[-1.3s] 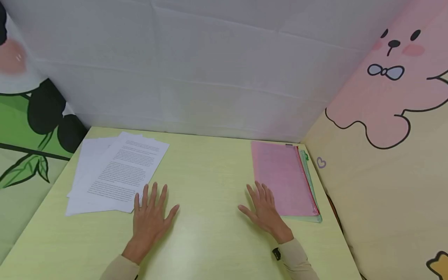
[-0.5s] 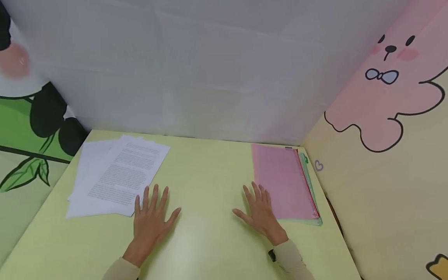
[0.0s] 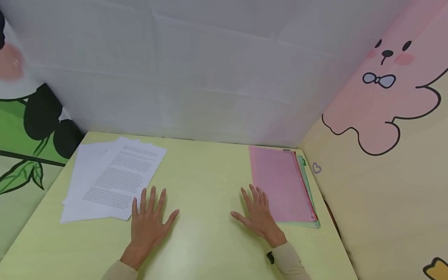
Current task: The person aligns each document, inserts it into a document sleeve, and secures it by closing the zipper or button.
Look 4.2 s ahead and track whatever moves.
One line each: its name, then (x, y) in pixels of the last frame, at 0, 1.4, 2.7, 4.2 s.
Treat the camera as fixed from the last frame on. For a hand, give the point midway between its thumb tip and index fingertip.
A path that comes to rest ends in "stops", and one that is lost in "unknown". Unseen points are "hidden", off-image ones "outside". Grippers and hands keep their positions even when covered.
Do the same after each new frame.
left hand: (166, 200) (163, 184) (181, 184) (211, 176)
right hand: (232, 200) (229, 189) (248, 186) (277, 180)

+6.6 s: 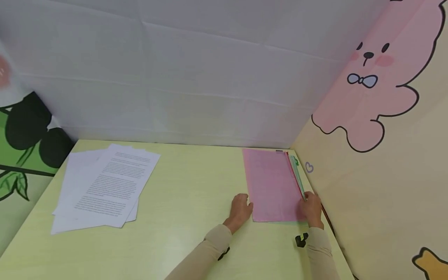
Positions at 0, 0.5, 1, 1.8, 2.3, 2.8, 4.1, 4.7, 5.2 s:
pink document sleeve with red zipper: (274, 184) (273, 183) (272, 183) (270, 185) (266, 184) (260, 184) (240, 184) (228, 189) (219, 192)
left hand: (243, 201) (240, 202) (241, 200) (238, 199) (234, 199) (228, 199) (207, 203) (194, 210) (184, 214)
right hand: (297, 196) (294, 200) (294, 199) (291, 201) (288, 201) (282, 201) (263, 202) (252, 206) (243, 209)

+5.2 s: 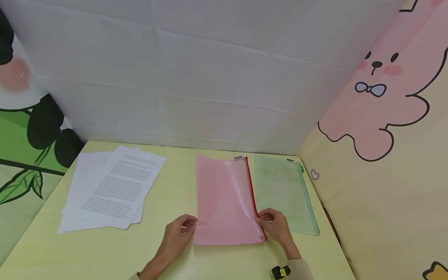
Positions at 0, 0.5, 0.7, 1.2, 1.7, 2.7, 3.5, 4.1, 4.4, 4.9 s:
pink document sleeve with red zipper: (225, 200) (218, 202) (217, 202) stops
left hand: (191, 222) (183, 223) (181, 224) (178, 226) (176, 229) (177, 231) stops
right hand: (251, 217) (243, 219) (241, 219) (240, 220) (240, 221) (241, 207) (240, 191) (237, 183) (237, 178) (236, 173)

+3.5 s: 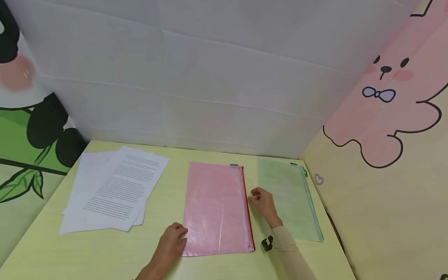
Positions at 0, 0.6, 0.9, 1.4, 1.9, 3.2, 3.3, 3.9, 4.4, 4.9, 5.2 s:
left hand: (181, 234) (181, 235) (181, 235) (181, 235) (181, 235) (182, 232) (183, 230) (190, 214) (194, 203) (201, 192) (205, 186)
right hand: (244, 195) (240, 186) (240, 181) (239, 176) (237, 175) (237, 174) (237, 174) (235, 174) (235, 174) stops

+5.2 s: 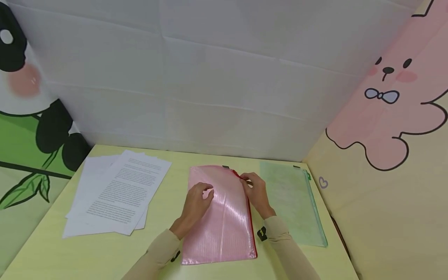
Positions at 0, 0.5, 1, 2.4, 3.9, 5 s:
pink document sleeve with red zipper: (218, 212) (217, 213) (217, 215) (213, 222) (213, 226) (214, 228)
left hand: (207, 189) (212, 180) (218, 174) (218, 175) (216, 178) (215, 180)
right hand: (233, 179) (232, 180) (230, 181) (223, 178) stops

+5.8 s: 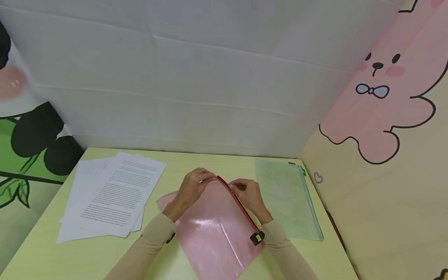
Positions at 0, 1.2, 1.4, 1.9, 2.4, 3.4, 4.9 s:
pink document sleeve with red zipper: (210, 227) (209, 226) (209, 226) (207, 225) (205, 224) (200, 221) (196, 220)
left hand: (209, 178) (203, 179) (201, 178) (195, 176) (191, 175) (184, 171) (175, 169)
right hand: (223, 185) (228, 196) (229, 198) (233, 204) (235, 208) (243, 215) (249, 221)

